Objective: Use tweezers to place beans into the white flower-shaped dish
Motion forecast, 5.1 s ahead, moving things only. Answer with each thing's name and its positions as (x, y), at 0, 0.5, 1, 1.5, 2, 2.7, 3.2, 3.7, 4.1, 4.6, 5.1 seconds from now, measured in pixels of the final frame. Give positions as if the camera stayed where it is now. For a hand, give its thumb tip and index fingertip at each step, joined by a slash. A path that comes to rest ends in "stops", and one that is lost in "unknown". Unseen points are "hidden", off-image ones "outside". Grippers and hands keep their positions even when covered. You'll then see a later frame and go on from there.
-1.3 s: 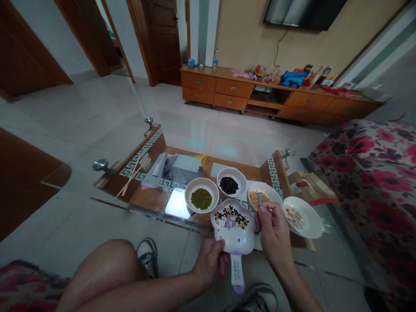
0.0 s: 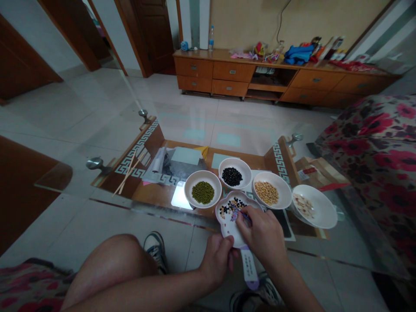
purple tweezers: (244, 215) (244, 216) (246, 215) (234, 212) (239, 219) (238, 221) (238, 220) (240, 221) (274, 208) (279, 202) (243, 219)
right hand: (242, 213)/(243, 217) (241, 214)/(241, 215) (241, 212)/(241, 212) (228, 209)/(226, 205) (236, 218)/(236, 219) (234, 216)/(233, 218) (234, 217)/(233, 218) (236, 217)/(235, 218) (266, 203)/(270, 203) (274, 200)/(278, 199) (242, 220)/(241, 220)

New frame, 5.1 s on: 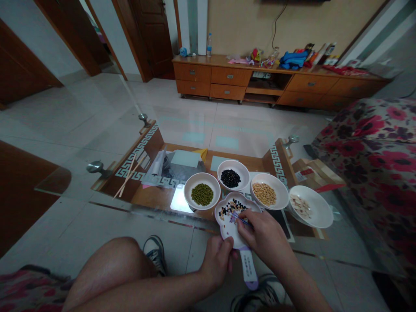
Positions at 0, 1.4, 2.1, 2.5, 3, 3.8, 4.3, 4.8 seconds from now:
purple tweezers: (242, 220) (247, 213) (256, 201) (258, 212) (251, 214) (250, 212) stops
right hand: (240, 221)/(240, 221) (242, 213)/(242, 210) (252, 200)/(254, 197) (252, 207)/(255, 209) (247, 213)/(249, 215) (246, 211)/(247, 212) stops

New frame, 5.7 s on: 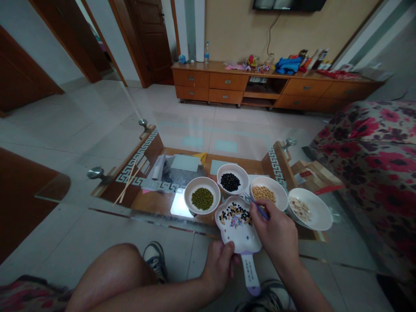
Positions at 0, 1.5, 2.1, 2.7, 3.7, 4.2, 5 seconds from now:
purple tweezers: (258, 207) (252, 215) (253, 216) (254, 217) (253, 216) (253, 216) (259, 208)
right hand: (253, 205)/(255, 204) (250, 213)/(250, 215) (250, 213)/(250, 216) (251, 215)/(252, 217) (249, 214)/(250, 217) (249, 215)/(250, 217) (254, 206)/(256, 206)

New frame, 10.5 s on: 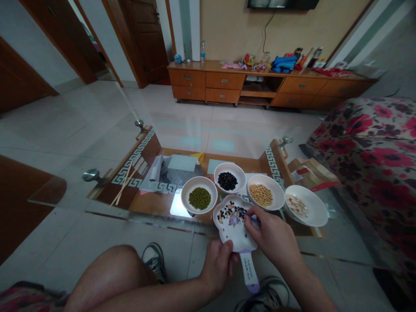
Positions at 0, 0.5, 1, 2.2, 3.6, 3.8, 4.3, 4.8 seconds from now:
right hand: (248, 216)/(249, 218) (247, 216)/(247, 217) (247, 215)/(247, 217) (246, 215)/(246, 216) (249, 212)/(249, 211) (247, 212)/(246, 213) (245, 212)/(244, 211) (244, 211)/(244, 210)

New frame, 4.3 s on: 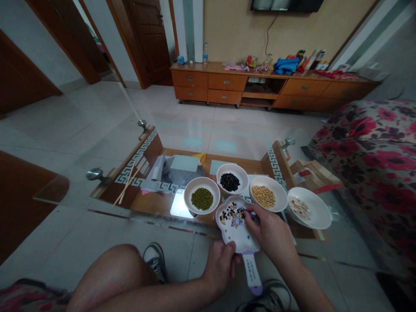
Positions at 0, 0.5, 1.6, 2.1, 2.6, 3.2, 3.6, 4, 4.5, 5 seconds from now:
purple tweezers: (252, 214) (252, 214) (267, 211) (262, 222) stops
right hand: (248, 213)/(246, 212) (247, 212)/(246, 212) (258, 208)/(259, 207) (259, 220)/(261, 223) stops

